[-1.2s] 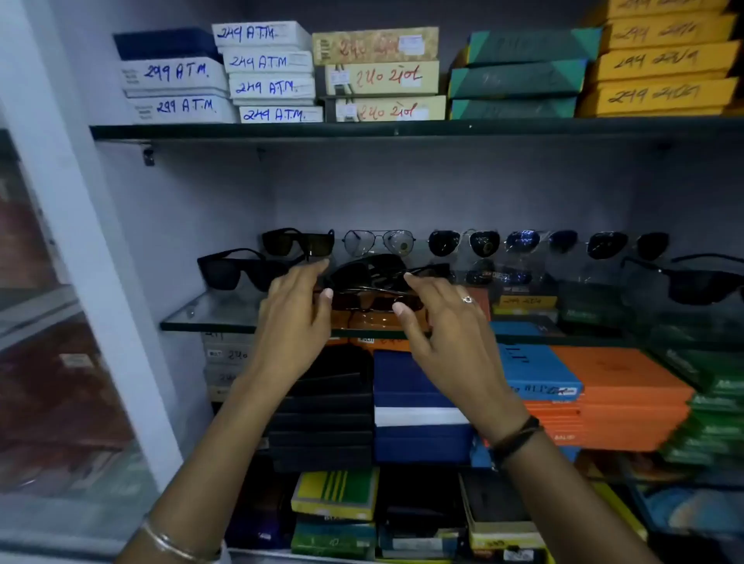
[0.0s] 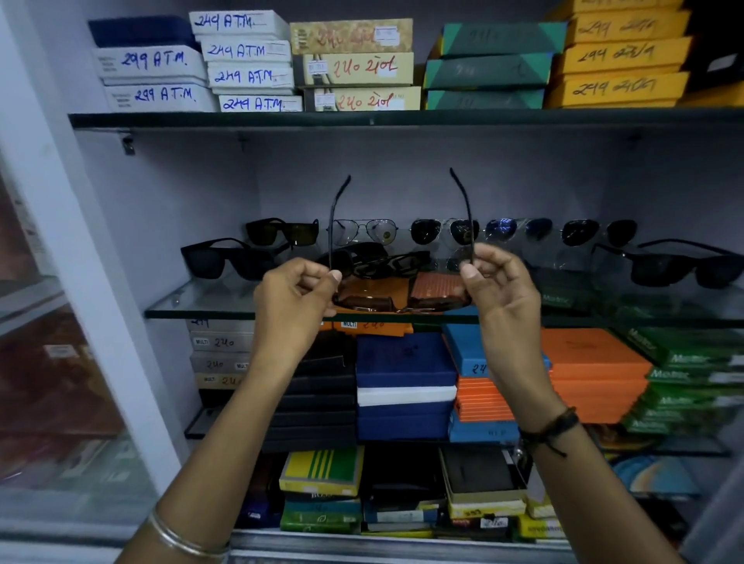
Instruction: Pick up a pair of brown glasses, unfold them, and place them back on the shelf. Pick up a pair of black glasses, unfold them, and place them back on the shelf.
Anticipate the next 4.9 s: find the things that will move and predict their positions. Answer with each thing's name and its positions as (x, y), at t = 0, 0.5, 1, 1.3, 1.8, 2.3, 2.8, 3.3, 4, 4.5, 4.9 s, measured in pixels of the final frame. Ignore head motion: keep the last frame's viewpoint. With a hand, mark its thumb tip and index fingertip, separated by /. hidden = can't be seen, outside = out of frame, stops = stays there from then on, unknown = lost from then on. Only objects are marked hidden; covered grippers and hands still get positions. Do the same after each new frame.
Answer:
brown sunglasses: (401, 293) (475, 267) (548, 267) (554, 271) (557, 270) (580, 269) stops
black sunglasses with gradient lenses: (389, 264) (389, 264) (389, 264) (389, 264) (389, 264) (388, 265) (408, 271) (412, 290) (418, 291) (461, 256) (465, 262)
left hand: (336, 269)/(337, 275) (429, 254)/(437, 240) (508, 249)/(513, 242) (521, 252)/(524, 244) (519, 252)/(520, 236) (373, 264)/(369, 258) (368, 264)/(380, 256) (377, 286)/(376, 271) (364, 257)/(366, 271) (413, 245)/(425, 243) (415, 252)/(418, 250)
right hand: (466, 269)/(469, 248) (542, 261)/(534, 251) (621, 252)/(611, 246) (629, 255)/(616, 252) (633, 252)/(632, 237) (520, 259)/(517, 249) (447, 262)/(446, 243) (457, 249)/(454, 243) (473, 259)/(472, 239) (506, 245)/(502, 245) (507, 248)/(504, 252)

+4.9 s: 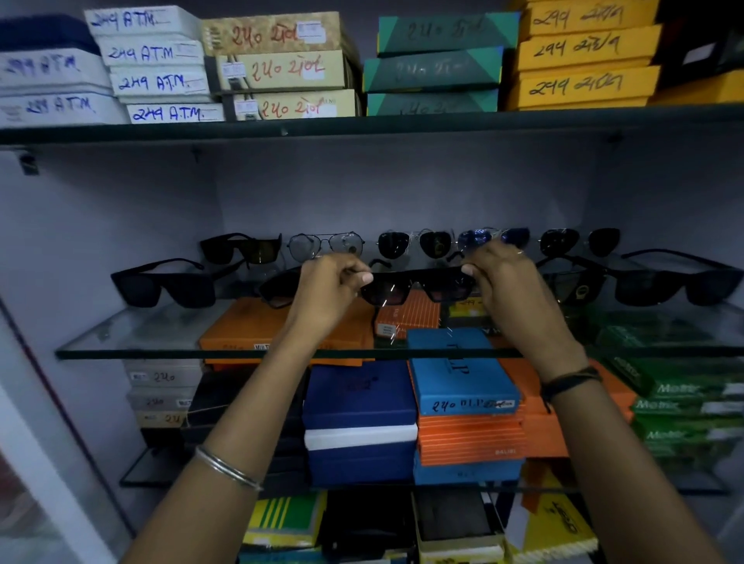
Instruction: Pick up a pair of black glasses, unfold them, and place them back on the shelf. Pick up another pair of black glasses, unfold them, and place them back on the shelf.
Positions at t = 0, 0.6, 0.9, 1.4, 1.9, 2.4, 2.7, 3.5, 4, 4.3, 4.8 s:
black sunglasses with gradient lenses: (418, 286) (409, 289) stops
black sunglasses with thick frame: (285, 286) (301, 277) (289, 280) (263, 297) (270, 316) (274, 331) (263, 305) (285, 291) stops
left hand: (368, 273)/(372, 271) (294, 260)/(281, 247) (286, 289)/(275, 276) (226, 299)/(244, 293) (247, 296)/(255, 282) (221, 281)/(222, 275) (210, 261)/(211, 249) (241, 271)/(244, 259) (324, 307)/(296, 243) (321, 314)/(300, 255) (340, 291)/(319, 238)
right hand: (469, 267)/(467, 271) (462, 269)/(461, 257) (410, 282)/(408, 277) (317, 289)/(323, 270) (325, 303)/(341, 257) (351, 286)/(365, 245) (323, 294)/(321, 281) (327, 275)/(349, 265) (376, 305)/(414, 253) (379, 307)/(411, 259) (414, 296)/(438, 255)

